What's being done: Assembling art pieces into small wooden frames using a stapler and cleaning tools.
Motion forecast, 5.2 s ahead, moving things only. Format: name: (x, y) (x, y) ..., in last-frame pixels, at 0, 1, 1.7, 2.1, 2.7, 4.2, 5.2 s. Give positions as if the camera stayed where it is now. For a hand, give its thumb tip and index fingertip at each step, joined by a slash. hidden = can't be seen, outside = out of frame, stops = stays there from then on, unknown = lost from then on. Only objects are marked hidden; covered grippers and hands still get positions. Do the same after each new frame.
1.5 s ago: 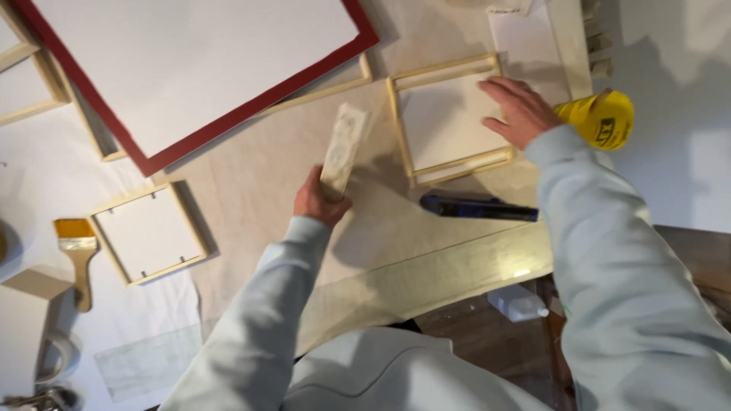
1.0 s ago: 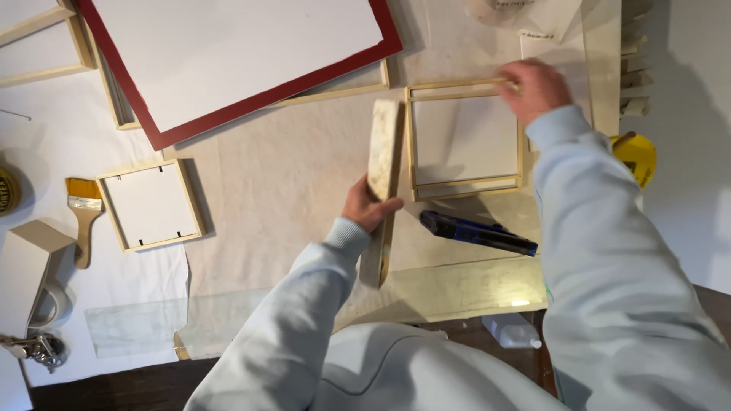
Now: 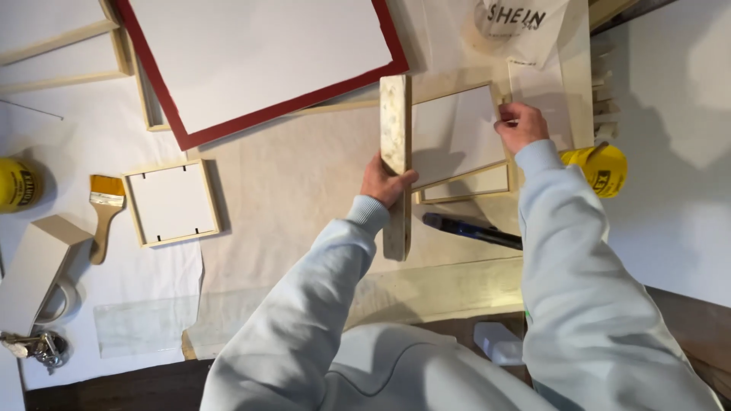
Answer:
worn wooden sanding block: (395, 168) (295, 270) (252, 204) (243, 206) stops
rectangular wooden frame with glass: (455, 139) (328, 188) (332, 193) (330, 189) (325, 246) (329, 258) (329, 281)
souvenir photo with white backing: (455, 139) (328, 188) (332, 193) (330, 189) (325, 246) (329, 258) (329, 281)
left hand: (420, 178)/(400, 156) (320, 272)/(308, 251) (275, 209)/(242, 188) (308, 206)/(285, 182) (269, 240)/(264, 240) (260, 261)/(243, 265) (260, 274)/(226, 280)
right hand: (497, 123)/(499, 108) (328, 142)/(317, 133) (357, 208)/(369, 193) (361, 207)/(370, 191) (369, 252)/(389, 228) (380, 280)/(400, 287) (392, 322)/(399, 327)

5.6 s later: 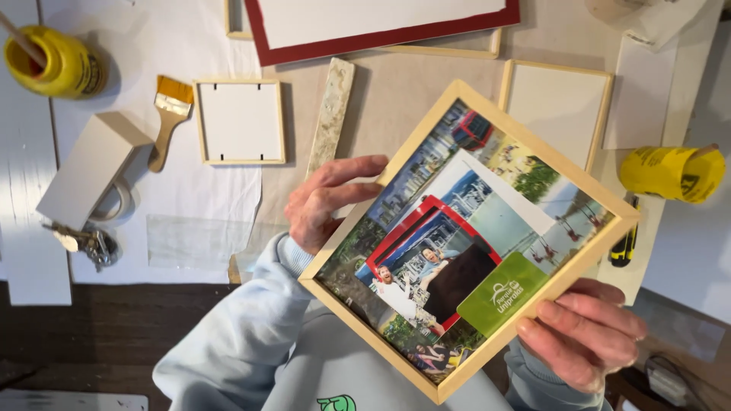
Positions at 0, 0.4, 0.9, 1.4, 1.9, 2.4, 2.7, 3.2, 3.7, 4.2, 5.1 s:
rectangular wooden frame with glass: (466, 242) (460, 254) (452, 255) (442, 251) (426, 246) (285, 273) (244, 301) (214, 307) (219, 269) (232, 266) (419, 214)
souvenir photo with white backing: (466, 242) (460, 254) (452, 255) (442, 251) (426, 246) (285, 273) (244, 301) (214, 307) (219, 269) (232, 266) (419, 214)
flat paintbrush with orange bristles: (169, 115) (169, 115) (169, 115) (169, 115) (169, 115) (169, 115) (186, 143) (221, 133) (228, 320) outside (478, 281)
left hand: (393, 210)/(375, 195) (392, 215)/(391, 179) (381, 209)/(401, 179) (367, 230)/(384, 165) (342, 226)/(374, 200) (232, 298)/(233, 270) (189, 357)/(198, 309) (160, 366)/(169, 310) (159, 321)/(178, 265) (172, 314)/(191, 263) (363, 212)/(375, 199)
right hand: (514, 319)/(523, 336) (502, 334)/(506, 359) (516, 350)/(485, 366) (491, 341)/(506, 356) (475, 288)/(481, 309) (308, 211)/(295, 210) (193, 157)/(171, 153) (179, 128)/(174, 132) (223, 350)/(185, 340) outside (464, 247)/(461, 238)

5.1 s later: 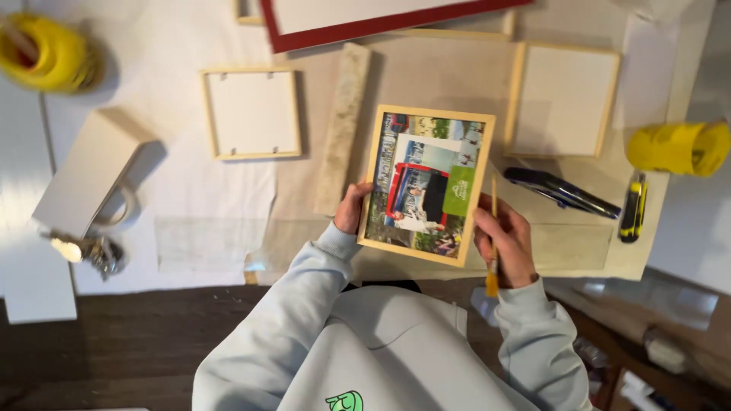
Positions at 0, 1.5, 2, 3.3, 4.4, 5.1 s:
rectangular wooden frame with glass: (427, 185) (428, 165) (426, 157) (409, 158) (410, 153) (404, 159)
souvenir photo with white backing: (427, 185) (428, 160) (419, 159) (416, 159) (435, 148) (445, 154)
flat paintbrush with orange bristles: (493, 245) (470, 192) (459, 188) (458, 185) (490, 165) (488, 99)
left hand: (368, 188)/(379, 175) (437, 157)/(430, 90) (450, 151)/(428, 95) (442, 164)/(394, 101) (420, 167)/(411, 112) (411, 176)/(404, 118)
right hand: (479, 212)/(474, 204) (446, 174)/(445, 167) (435, 177)/(436, 163) (435, 174)/(436, 162) (475, 154)/(486, 171) (470, 104)/(470, 94)

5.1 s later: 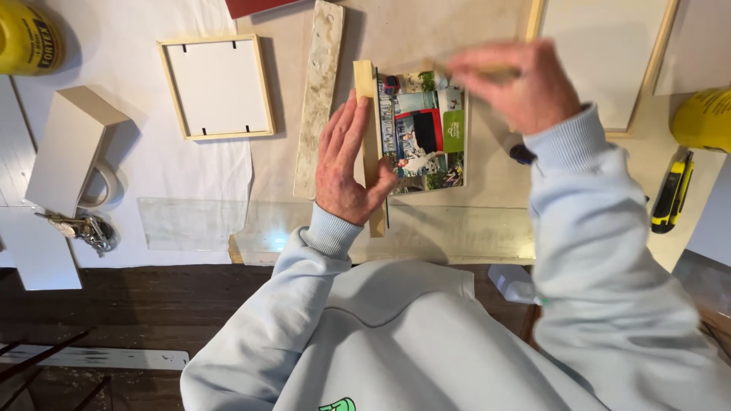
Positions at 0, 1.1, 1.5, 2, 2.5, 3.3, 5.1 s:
rectangular wooden frame with glass: (371, 148) (371, 150) (366, 150) (356, 151) (322, 193) (226, 241) outside
flat paintbrush with orange bristles: (474, 72) (484, 142) (399, 83) (410, 75) (423, 171) (326, 111) hidden
left hand: (383, 167)/(366, 101) (350, 155)/(327, 108) (360, 148)/(326, 115) (341, 151)/(311, 126) (237, 217)/(244, 184) (165, 324)/(212, 277) outside
right hand: (456, 77)/(454, 64) (485, 112)/(474, 118) (387, 100)/(403, 60) (392, 95)/(398, 86) (372, 157)/(369, 129) (308, 99)/(305, 99) unknown

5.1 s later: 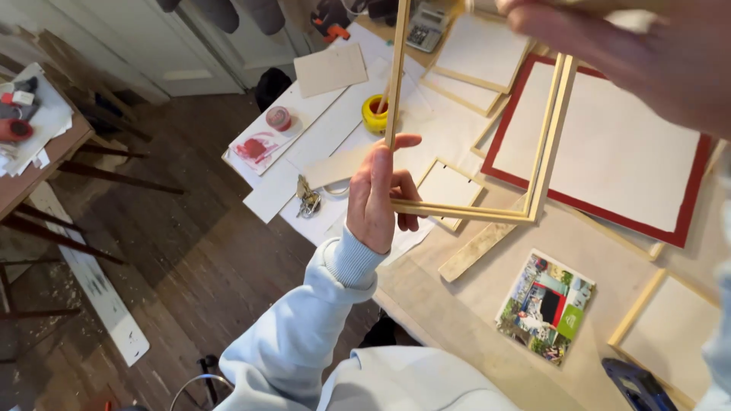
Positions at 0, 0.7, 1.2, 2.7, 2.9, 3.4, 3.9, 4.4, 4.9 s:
rectangular wooden frame with glass: (480, 103) (483, 102) (487, 119) (521, 113) (511, 108) (480, 90) (458, 79) (456, 87) (469, 101)
flat paintbrush with orange bristles: (571, 6) (512, 20) (483, 27) (491, 140) (590, 149) outside (510, 179) (665, 90) outside
left hand: (375, 151)/(419, 138) (388, 159)/(426, 150) (402, 159)/(437, 150) (411, 161)/(437, 132) (405, 157)/(433, 127) (399, 154)/(428, 131) (409, 177)/(425, 145) (408, 179)/(425, 148) (408, 178)/(431, 147)

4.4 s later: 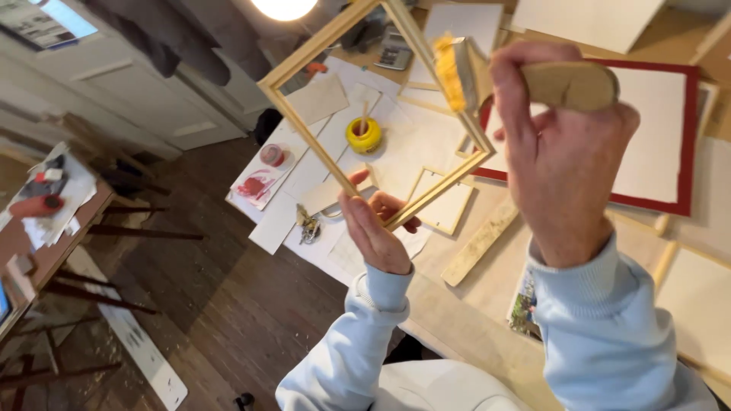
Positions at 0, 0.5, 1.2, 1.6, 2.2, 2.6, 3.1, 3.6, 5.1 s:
rectangular wooden frame with glass: (377, 108) (390, 118) (392, 116) (404, 120) (356, 152) (289, 198) (380, 185) (445, 213) (452, 228)
souvenir photo with white backing: (530, 304) (530, 304) (530, 304) (530, 304) (530, 304) (530, 304) (530, 304) (530, 304) (619, 269)
flat paintbrush with orange bristles: (508, 80) (417, 20) (477, 130) (447, 201) (501, 241) (400, 215) (388, 225) stops
left hand: (351, 199)/(368, 167) (350, 198)/(371, 165) (342, 194)/(370, 165) (348, 195)/(377, 165) (317, 219)/(343, 196) (260, 274)/(280, 249) (339, 240)/(345, 222) (410, 250)/(416, 244) (412, 263)/(425, 259)
right hand: (474, 83)/(481, 65) (422, 41)/(431, 11) (450, 153)/(430, 142) (463, 187)/(451, 179) (519, 236)/(502, 223) (415, 207)/(406, 208) (450, 304)/(456, 284) (565, 383)/(615, 344) (566, 316)/(622, 317)

